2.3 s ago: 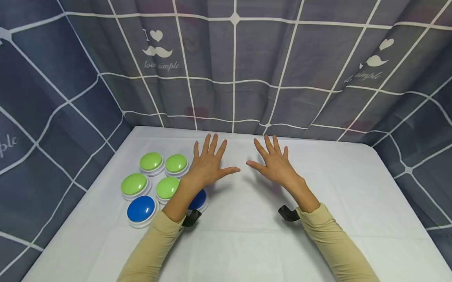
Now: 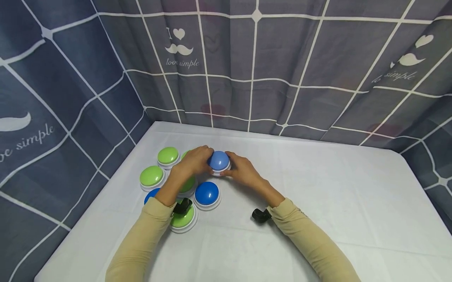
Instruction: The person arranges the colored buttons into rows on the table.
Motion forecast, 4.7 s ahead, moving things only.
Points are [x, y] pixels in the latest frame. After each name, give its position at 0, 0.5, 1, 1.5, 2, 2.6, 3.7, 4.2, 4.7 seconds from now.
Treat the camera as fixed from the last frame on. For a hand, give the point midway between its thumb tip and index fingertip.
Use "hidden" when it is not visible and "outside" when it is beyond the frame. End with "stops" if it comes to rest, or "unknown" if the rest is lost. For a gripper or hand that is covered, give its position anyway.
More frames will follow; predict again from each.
light blue button: [220, 161] [222, 152] stops
dark blue button: [207, 194] [207, 194] [207, 194] [207, 194] [207, 194] [207, 194] [208, 195] [218, 184] [242, 162]
left hand: [211, 165] [214, 155] [216, 155] [213, 152] [205, 170] [197, 197] [200, 201] [211, 188] [236, 164]
right hand: [220, 164] [224, 154] [225, 154] [226, 153] [224, 160] [215, 192] [208, 198] [220, 187] [246, 163]

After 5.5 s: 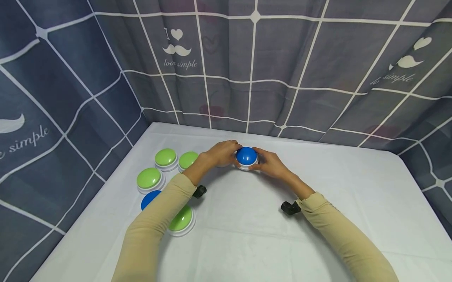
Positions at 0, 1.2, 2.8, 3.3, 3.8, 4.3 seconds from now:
green button: [181, 219] [181, 219] [181, 219] [181, 219] [180, 218] [209, 192]
right hand: [250, 159] [249, 156] [187, 221] [183, 220] [183, 217] [213, 195]

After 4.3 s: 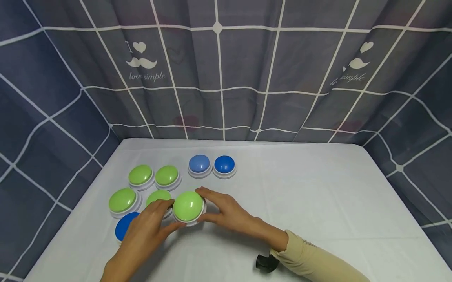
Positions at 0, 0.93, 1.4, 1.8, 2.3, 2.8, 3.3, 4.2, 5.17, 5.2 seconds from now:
green button: [189, 207] [252, 164] [253, 163] [251, 165] [249, 164] stops
left hand: [178, 216] [244, 169] [245, 167] [242, 170] [241, 170] [240, 169] [227, 164] [157, 178] [157, 183] [157, 182]
right hand: [193, 209] [259, 166] [259, 165] [257, 168] [255, 167] [256, 166] [247, 163] [181, 184] [171, 180] [171, 180]

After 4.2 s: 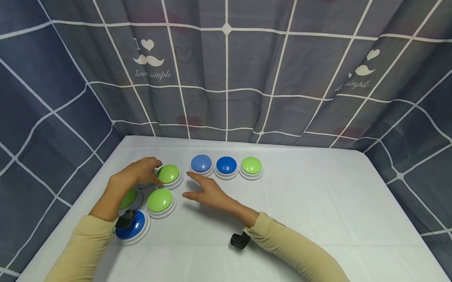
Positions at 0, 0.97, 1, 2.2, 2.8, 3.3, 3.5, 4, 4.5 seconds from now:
green button: [169, 175] [169, 175] [169, 175] [199, 165] [251, 160] [281, 162] [284, 164] [281, 169] [278, 167]
left hand: [159, 176] [158, 181] [159, 181] [191, 169] [244, 164] [274, 166] [277, 169] [273, 173] [270, 171]
right hand: [183, 184] [173, 179] [173, 179] [200, 168] [255, 163] [286, 165] [290, 167] [286, 172] [282, 171]

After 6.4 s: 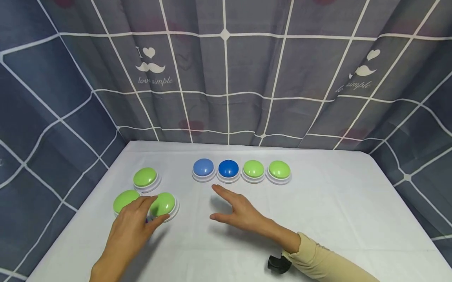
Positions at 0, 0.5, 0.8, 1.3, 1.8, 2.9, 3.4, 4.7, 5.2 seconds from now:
green button: [163, 205] [163, 205] [163, 205] [162, 205] [182, 196] [197, 190] stops
left hand: [160, 209] [146, 224] [150, 223] [152, 222] [174, 208] [188, 202] [189, 202] unknown
right hand: [210, 202] [179, 209] [172, 210] [170, 209] [191, 201] [204, 198] [204, 197] [146, 238] [139, 232]

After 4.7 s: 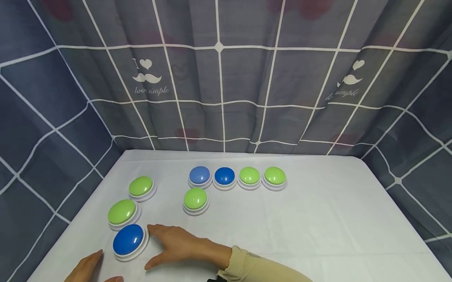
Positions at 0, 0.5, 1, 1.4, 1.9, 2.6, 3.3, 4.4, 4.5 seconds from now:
dark blue button: [129, 240] [129, 240] [134, 237] [174, 207] [222, 196] [228, 202] stops
right hand: [141, 249] [134, 243] [138, 237] [177, 210] [226, 200] [233, 206] [231, 205] [229, 199] [225, 197]

